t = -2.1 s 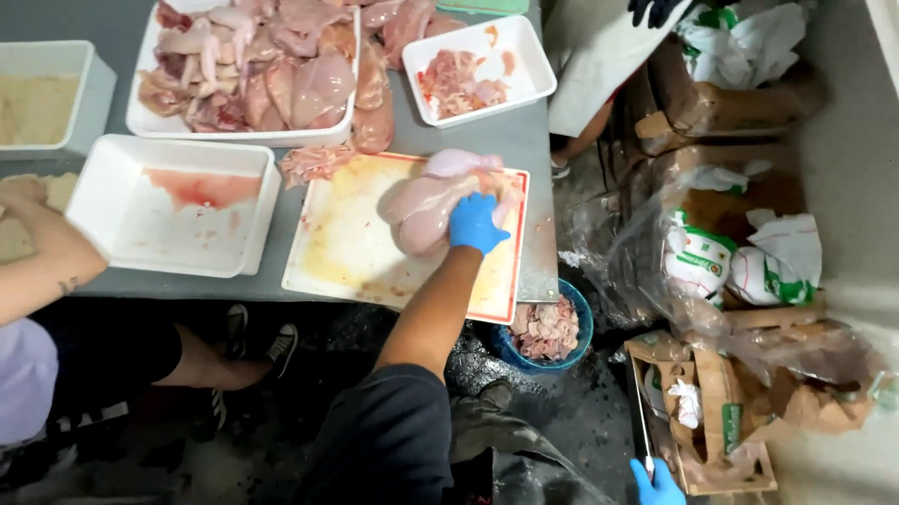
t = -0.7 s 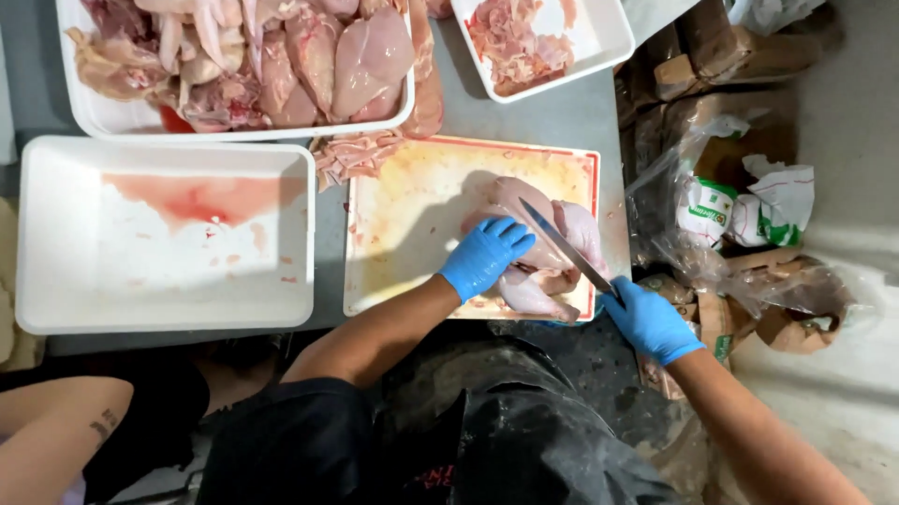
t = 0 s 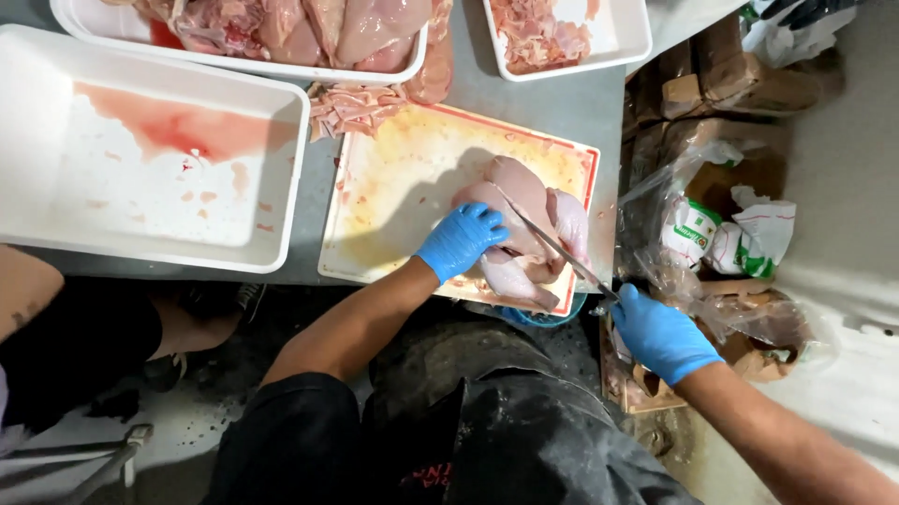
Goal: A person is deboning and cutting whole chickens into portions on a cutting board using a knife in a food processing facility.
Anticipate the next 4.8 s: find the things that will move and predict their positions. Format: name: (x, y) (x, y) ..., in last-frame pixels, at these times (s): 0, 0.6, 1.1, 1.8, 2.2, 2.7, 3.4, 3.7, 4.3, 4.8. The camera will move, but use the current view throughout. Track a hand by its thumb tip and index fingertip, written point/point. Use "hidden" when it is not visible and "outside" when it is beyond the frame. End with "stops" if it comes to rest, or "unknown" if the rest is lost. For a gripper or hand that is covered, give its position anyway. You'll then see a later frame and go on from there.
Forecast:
large kitchen knife: (559, 248) (523, 220) (535, 231) (577, 267) (545, 249) (555, 264) (531, 242) (507, 222) (541, 255) (536, 245)
left hand: (491, 240)/(496, 238) (502, 244)/(502, 239) (491, 241)/(503, 236) (494, 247)/(506, 239) (497, 248)/(501, 246) (496, 247)/(498, 244) (486, 246)/(490, 240) (489, 249)/(492, 243) (481, 255)/(488, 251) (486, 274)/(483, 250)
right hand: (609, 313)/(621, 309) (563, 270)/(574, 266) (576, 278)/(589, 280) (636, 312)/(650, 321) (592, 300)/(605, 301) (607, 314)/(622, 319) (567, 285)/(584, 293) (542, 256)/(560, 258) (585, 284)/(605, 294) (577, 284)/(595, 289)

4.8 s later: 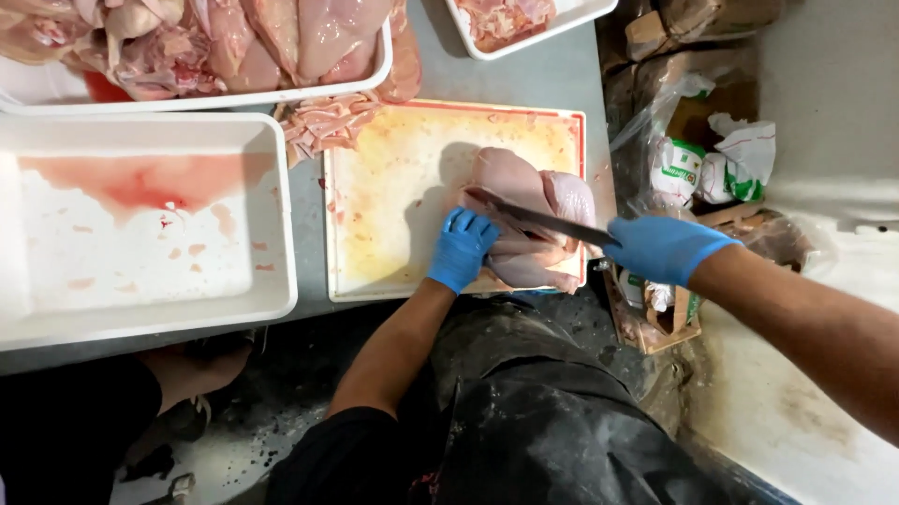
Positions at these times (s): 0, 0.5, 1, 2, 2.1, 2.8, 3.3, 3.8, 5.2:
whole raw chicken: (523, 219) (517, 216) (520, 213) (527, 212) (526, 211) (530, 214) (531, 212) (529, 213) (546, 217)
large kitchen knife: (551, 222) (548, 223) (572, 224) (579, 242) (559, 239) (552, 242) (547, 241) (567, 251) (555, 249)
left hand: (497, 257)/(490, 233) (472, 238)/(488, 230) (494, 231)/(503, 228) (506, 239)/(512, 233) (512, 246)/(507, 237) (497, 243)/(497, 242) (496, 243)/(488, 248) (487, 254)/(479, 252) (492, 231)/(460, 181)
right hand: (602, 253)/(619, 253) (603, 243)/(615, 249) (631, 251)/(645, 251) (647, 286)/(661, 285) (603, 269)/(617, 269) (593, 270)/(609, 273) (600, 281)/(610, 276) (607, 279)/(628, 280) (595, 288)/(599, 290)

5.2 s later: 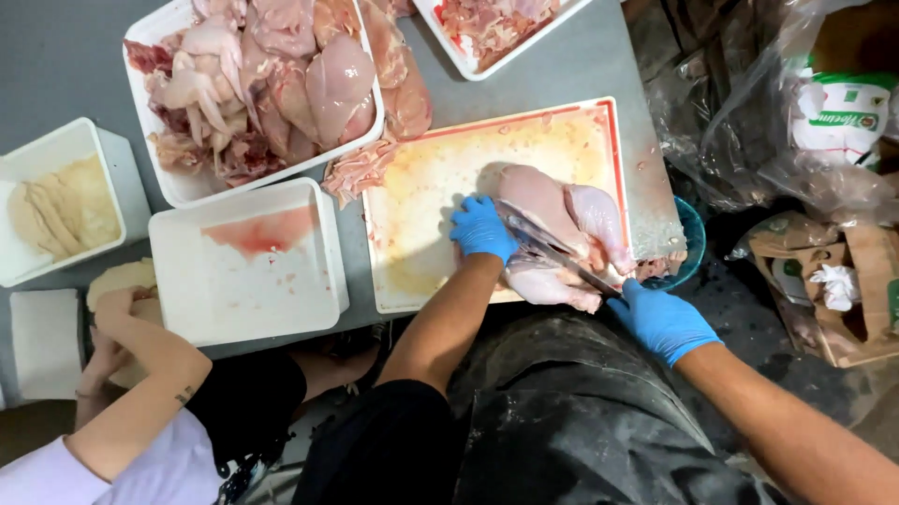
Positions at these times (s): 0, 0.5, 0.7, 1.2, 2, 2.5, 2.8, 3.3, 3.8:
large kitchen knife: (569, 264) (579, 260) (589, 259) (518, 309) (529, 332) (492, 262) (498, 290) (503, 309) (507, 304)
chicken breast fillet: hidden hidden hidden hidden hidden (459, 246) (449, 246) (403, 218) (409, 216)
left hand: (516, 247)/(481, 203) (490, 246)/(477, 210) (493, 248)/(481, 210) (490, 270)/(480, 214) (459, 253)/(479, 223) (461, 266)/(468, 226) (453, 266)/(457, 227) (402, 246)/(400, 215) (421, 237)/(413, 199)
right hand: (612, 304)/(627, 304) (623, 283)/(633, 273) (626, 286)/(639, 277) (525, 355)/(539, 359) (540, 373)/(553, 377) (490, 296)/(501, 301) (503, 333)/(516, 336) (507, 351)/(520, 352) (510, 350)/(526, 354)

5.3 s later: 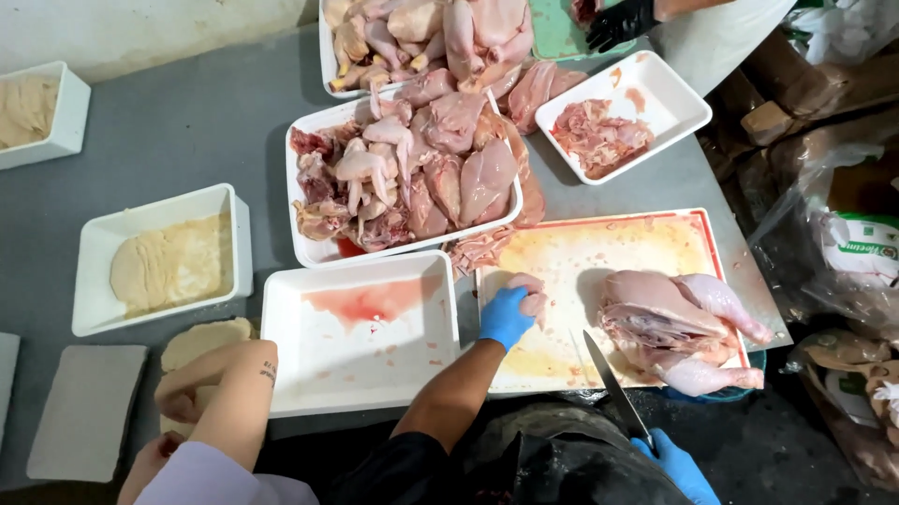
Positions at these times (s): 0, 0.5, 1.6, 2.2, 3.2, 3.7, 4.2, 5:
whole raw chicken: (671, 328) (671, 328) (689, 323) (700, 316) (664, 303) (649, 308) (644, 289) (665, 268)
large kitchen knife: (618, 393) (658, 394) (803, 348) (736, 314) (709, 245) (691, 249) (691, 242) (726, 329)
chicken breast fillet: (527, 295) (436, 156) (443, 161) stops
left hand: (538, 295)/(544, 290) (452, 190)/(445, 184) (714, 287)/(674, 289) (663, 299)/(636, 291) (615, 278)/(602, 279) (586, 286)/(575, 289) (587, 259)/(574, 259) (691, 295)/(641, 278)
right hand: (633, 435)/(641, 436) (667, 446)/(674, 460) (825, 402)/(839, 417) (778, 356)/(773, 361) (734, 258)/(754, 283) (725, 266)/(738, 291) (723, 268)/(732, 288) (757, 377)/(758, 378)

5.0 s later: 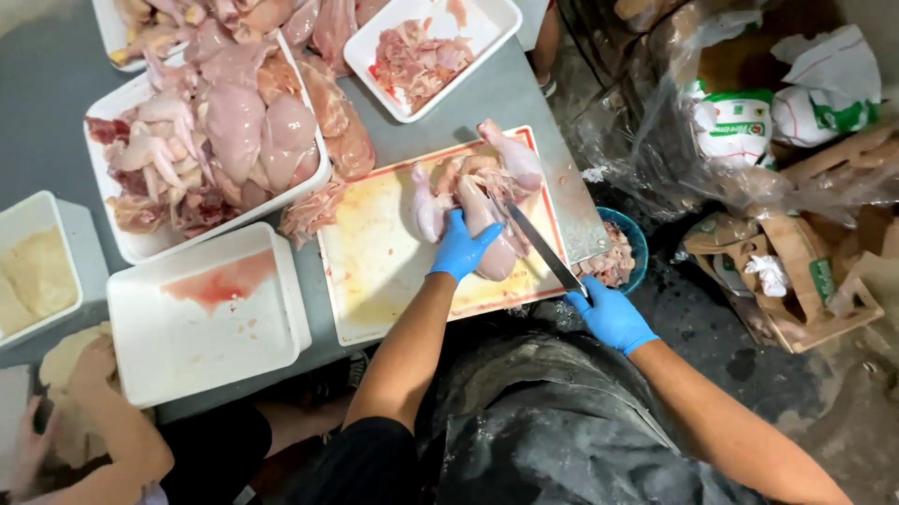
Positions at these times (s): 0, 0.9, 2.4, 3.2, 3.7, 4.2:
large kitchen knife: (545, 252) (525, 260) (526, 311) (523, 261) (525, 307) (560, 301)
left hand: (500, 227)/(467, 214) (489, 229)/(472, 215) (494, 250)/(469, 217) (490, 248)/(472, 217) (500, 242)/(467, 213) (498, 245)/(464, 214)
right hand: (567, 294)/(577, 293) (544, 322)/(557, 321) (527, 359)/(540, 366) (540, 323)/(553, 327) (529, 352)/(539, 354) (564, 351)/(575, 358)

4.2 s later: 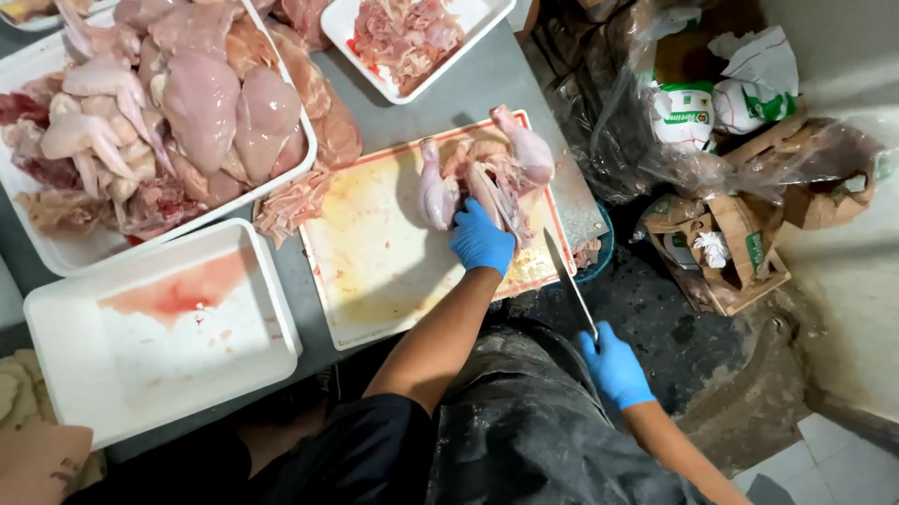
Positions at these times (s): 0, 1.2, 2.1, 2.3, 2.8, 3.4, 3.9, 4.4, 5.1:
whole raw chicken: (485, 175) (526, 198) stops
large kitchen knife: (570, 288) (535, 253) (529, 283) (526, 284) (510, 275) (490, 300) (495, 278) (485, 282) (527, 291)
small chicken scrap: hidden hidden hidden hidden hidden (450, 260) (460, 255) (409, 247) hidden
left hand: (507, 235)/(469, 205) (485, 240)/(480, 229) (459, 263)/(456, 254) (458, 261)/(472, 242) (461, 266)/(462, 259) (452, 268)/(450, 260) (462, 264)/(460, 253) (416, 247)/(410, 236) (469, 270)/(463, 262)
right hand: (580, 335)/(589, 342) (574, 296)/(583, 287) (559, 319)/(566, 321) (554, 320)/(564, 323) (534, 295)/(544, 305) (504, 321)/(519, 340) (514, 312)/(527, 313) (508, 314)/(518, 316) (548, 333)/(556, 339)

